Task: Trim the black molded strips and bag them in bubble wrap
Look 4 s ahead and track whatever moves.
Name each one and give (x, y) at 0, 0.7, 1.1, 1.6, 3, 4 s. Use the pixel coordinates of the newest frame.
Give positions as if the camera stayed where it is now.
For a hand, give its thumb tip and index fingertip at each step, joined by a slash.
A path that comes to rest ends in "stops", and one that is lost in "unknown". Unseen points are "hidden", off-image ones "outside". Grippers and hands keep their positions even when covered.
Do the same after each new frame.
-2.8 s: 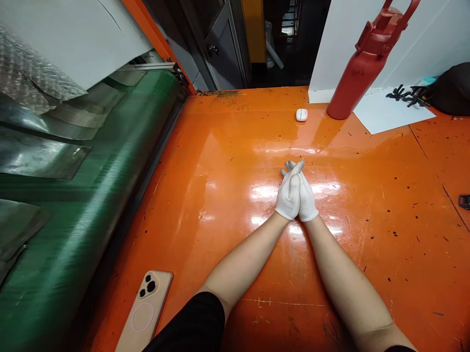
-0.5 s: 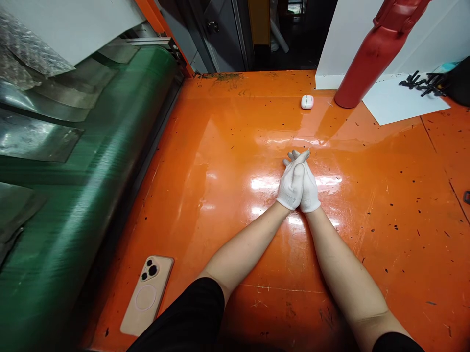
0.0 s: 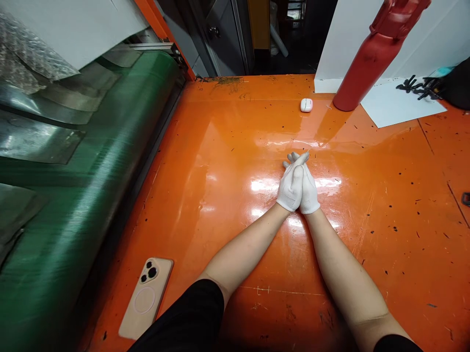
right hand: (297, 165)/(292, 152) (296, 166)/(292, 153) (297, 165)/(292, 152) (297, 165)/(293, 153) (299, 168)/(308, 148) (294, 168)/(297, 154)

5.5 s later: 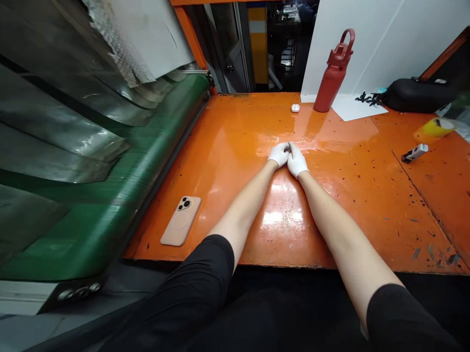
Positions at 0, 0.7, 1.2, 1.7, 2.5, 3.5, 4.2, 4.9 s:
right hand: (290, 154)/(289, 142) (274, 205)/(261, 192) (265, 232)/(242, 225) (273, 210)/(255, 206) (277, 203)/(263, 191) (275, 202)/(265, 191) (272, 215)/(256, 206) (269, 216)/(263, 216)

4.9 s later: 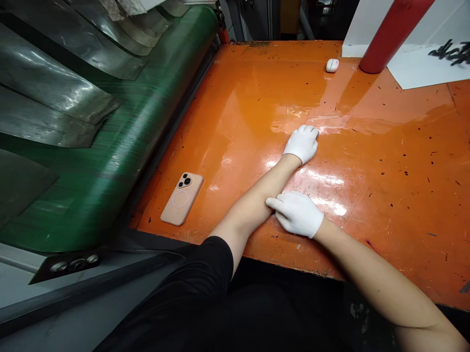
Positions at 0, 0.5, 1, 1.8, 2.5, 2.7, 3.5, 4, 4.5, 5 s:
right hand: (278, 209)/(271, 206) (280, 209)/(267, 200) (281, 212)/(276, 212) (281, 212)/(271, 208) (300, 184)/(295, 177) (304, 178)/(307, 164) (304, 178)/(303, 164) stops

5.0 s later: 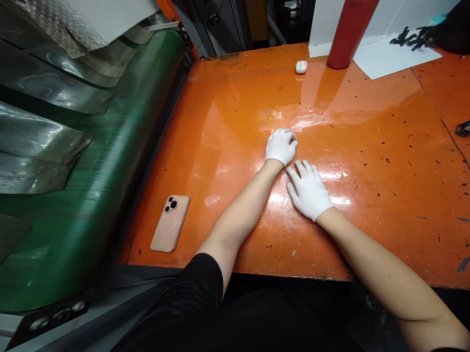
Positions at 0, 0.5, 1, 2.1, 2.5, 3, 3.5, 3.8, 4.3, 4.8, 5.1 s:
left hand: (294, 140)/(296, 143) (289, 136)/(295, 134) (287, 138)/(295, 132) (290, 138)/(297, 132) (290, 136)/(296, 133) (290, 136)/(297, 133) (291, 135)/(296, 134) (292, 138)/(296, 134) (292, 141)/(297, 136) (292, 137)/(298, 132) (291, 137)/(297, 132)

